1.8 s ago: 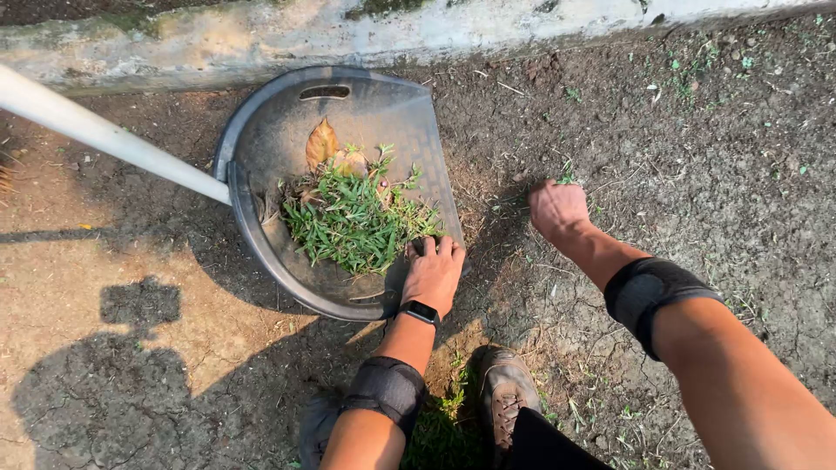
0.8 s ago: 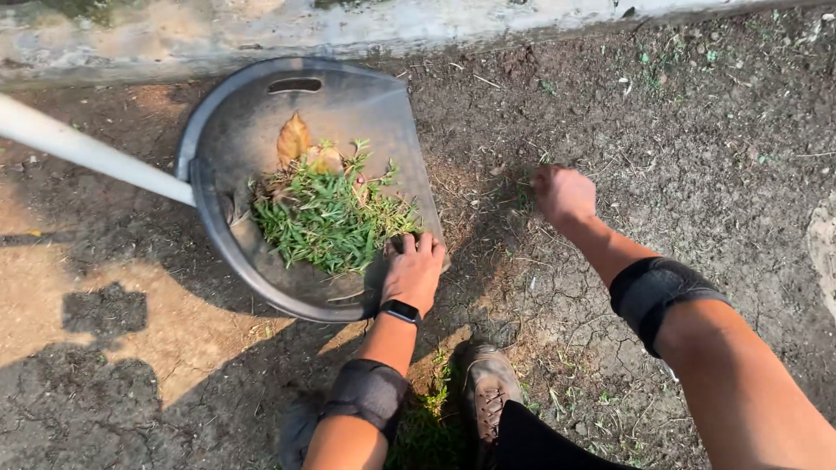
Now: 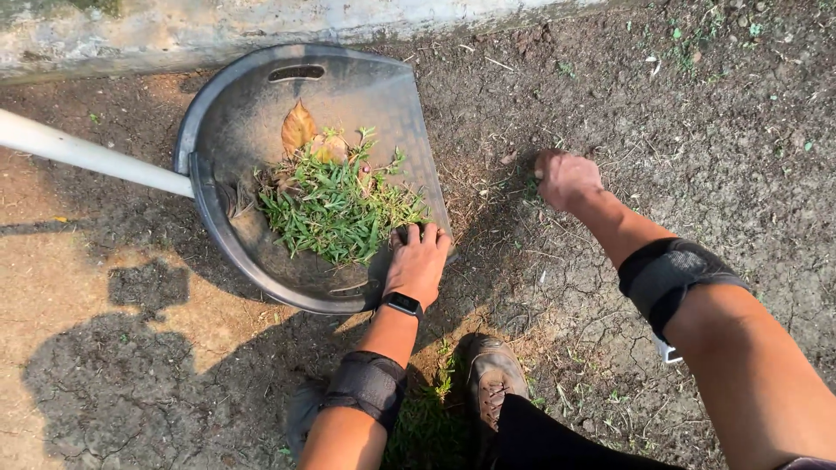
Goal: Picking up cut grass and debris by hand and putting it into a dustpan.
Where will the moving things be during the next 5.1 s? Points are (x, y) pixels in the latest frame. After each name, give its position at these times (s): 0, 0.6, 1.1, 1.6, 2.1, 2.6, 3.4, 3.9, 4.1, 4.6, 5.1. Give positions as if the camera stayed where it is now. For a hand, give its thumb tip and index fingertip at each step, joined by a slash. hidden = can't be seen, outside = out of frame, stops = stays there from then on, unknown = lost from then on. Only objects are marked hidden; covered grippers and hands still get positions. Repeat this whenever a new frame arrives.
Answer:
small tuft of green grass: (536, 183) (536, 179) (534, 172) (496, 158) (441, 179) hidden hidden hidden hidden hidden hidden
left hand: (427, 277)/(440, 235) (434, 272)/(443, 237) (441, 253)/(447, 235) (445, 247)/(447, 222) (462, 247)/(468, 214) (455, 254)/(471, 218) (452, 251)/(465, 223) (448, 248)/(458, 225) (441, 258)/(453, 222) (441, 262)/(455, 223) (440, 252)/(449, 227)
right hand: (551, 172)/(551, 168) (537, 181)/(556, 180) (526, 171)/(543, 172) (495, 154)/(516, 166) (435, 179)/(451, 174) (607, 129)/(613, 122) (496, 141)/(504, 139) (550, 163)/(555, 162) (585, 149)/(578, 147) (570, 147)/(568, 147) (568, 146)/(569, 145)

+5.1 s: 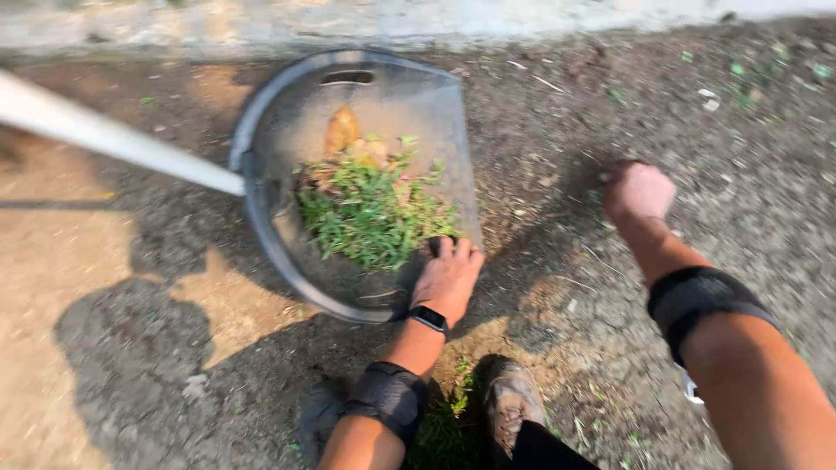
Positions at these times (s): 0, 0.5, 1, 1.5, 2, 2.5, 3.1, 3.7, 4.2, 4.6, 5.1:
left hand: (460, 277)/(473, 253) (458, 274)/(472, 252) (468, 282)/(493, 245) (458, 275)/(487, 241) (456, 277)/(484, 237) (465, 265)/(487, 243) (480, 265)/(498, 233) (505, 262)/(505, 235) (520, 265)/(519, 241) (481, 287)/(496, 248) (446, 296)/(473, 256)
right hand: (608, 178)/(608, 177) (483, 190)/(493, 186) (530, 197)/(534, 194) (614, 150)/(615, 139) (597, 146)/(598, 149) (611, 121)/(605, 122) (615, 103)/(628, 98) (470, 162)/(468, 133) (774, 299)/(762, 270) (658, 254)/(662, 239) (611, 219)/(615, 218)

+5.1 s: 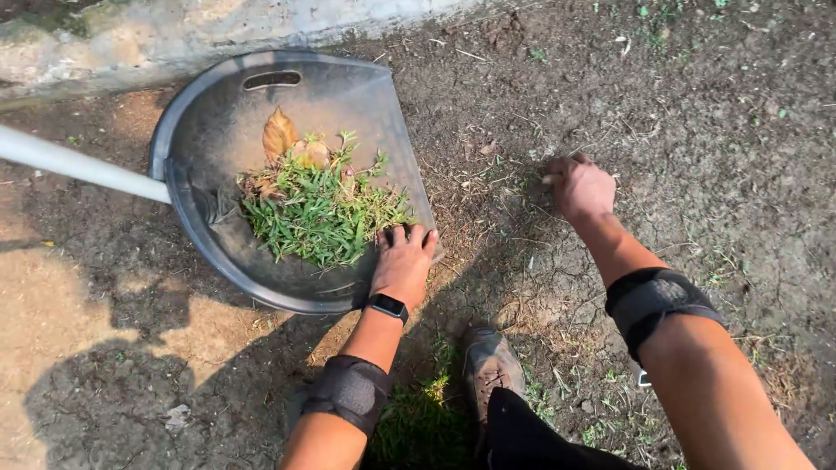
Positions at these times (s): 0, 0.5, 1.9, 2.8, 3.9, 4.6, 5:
left hand: (417, 270)/(434, 228) (418, 270)/(434, 230) (419, 271)/(435, 225) (414, 277)/(429, 232) (436, 250)/(431, 238) (567, 332)/(590, 299) (646, 421)/(644, 366)
right hand: (547, 176)/(551, 175) (521, 187)/(528, 178) (571, 178)/(566, 165) (584, 173)/(579, 161) (435, 198)/(402, 174) (427, 212)/(403, 188) (429, 210)/(405, 187)

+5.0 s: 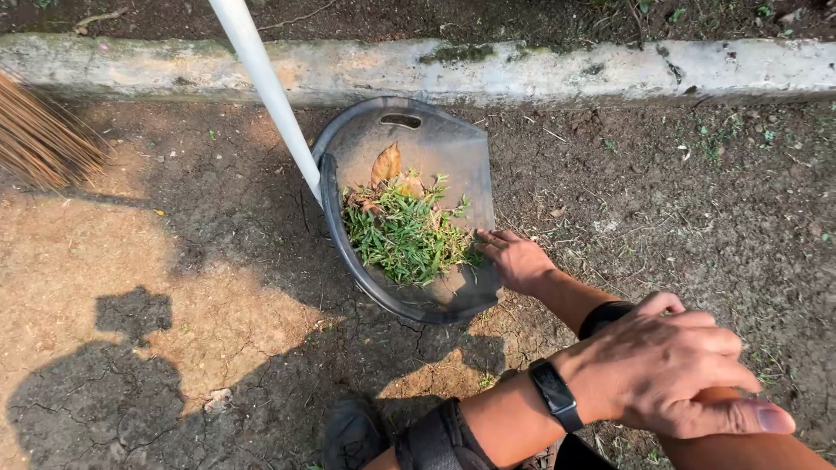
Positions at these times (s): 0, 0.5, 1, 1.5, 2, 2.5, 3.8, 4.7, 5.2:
left hand: (750, 429)/(728, 409) (787, 442)/(724, 423) (771, 437)/(735, 425) (528, 266)/(518, 266) (470, 297)/(485, 263) (468, 306)/(487, 267) (478, 319)/(484, 270) (468, 306)/(476, 276) (467, 311)/(474, 279)
right hand: (496, 265)/(478, 241) (497, 259)/(479, 242) (492, 260)/(476, 244) (505, 267)/(480, 235) (611, 227)/(611, 230) (588, 217)/(604, 203) (468, 230)/(468, 225) (559, 262)/(569, 254) (553, 258)/(554, 260)

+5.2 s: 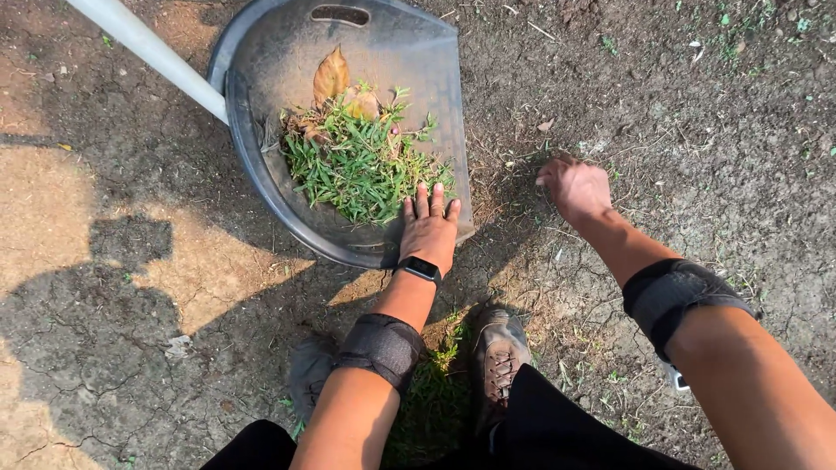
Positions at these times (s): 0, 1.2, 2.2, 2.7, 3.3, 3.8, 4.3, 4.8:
right hand: (545, 174)/(546, 176) (615, 173)/(623, 175) (474, 163)/(471, 152) (577, 178)/(594, 176) (584, 163)/(594, 173) (476, 163)/(466, 149) (577, 210)/(596, 209) (572, 193)/(575, 198)

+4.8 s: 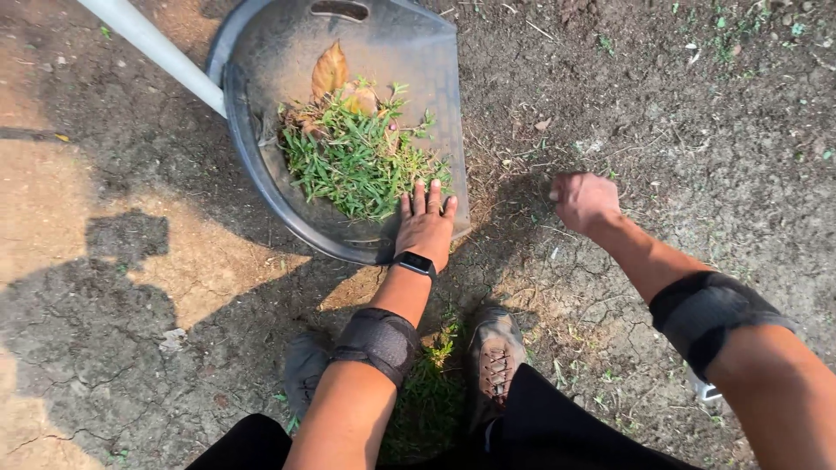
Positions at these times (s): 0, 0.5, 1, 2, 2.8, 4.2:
right hand: (556, 193)/(559, 198) (420, 177)/(422, 159) (617, 180)/(624, 176) (611, 166)/(624, 168) (421, 152)/(419, 145) (512, 157)/(510, 155)

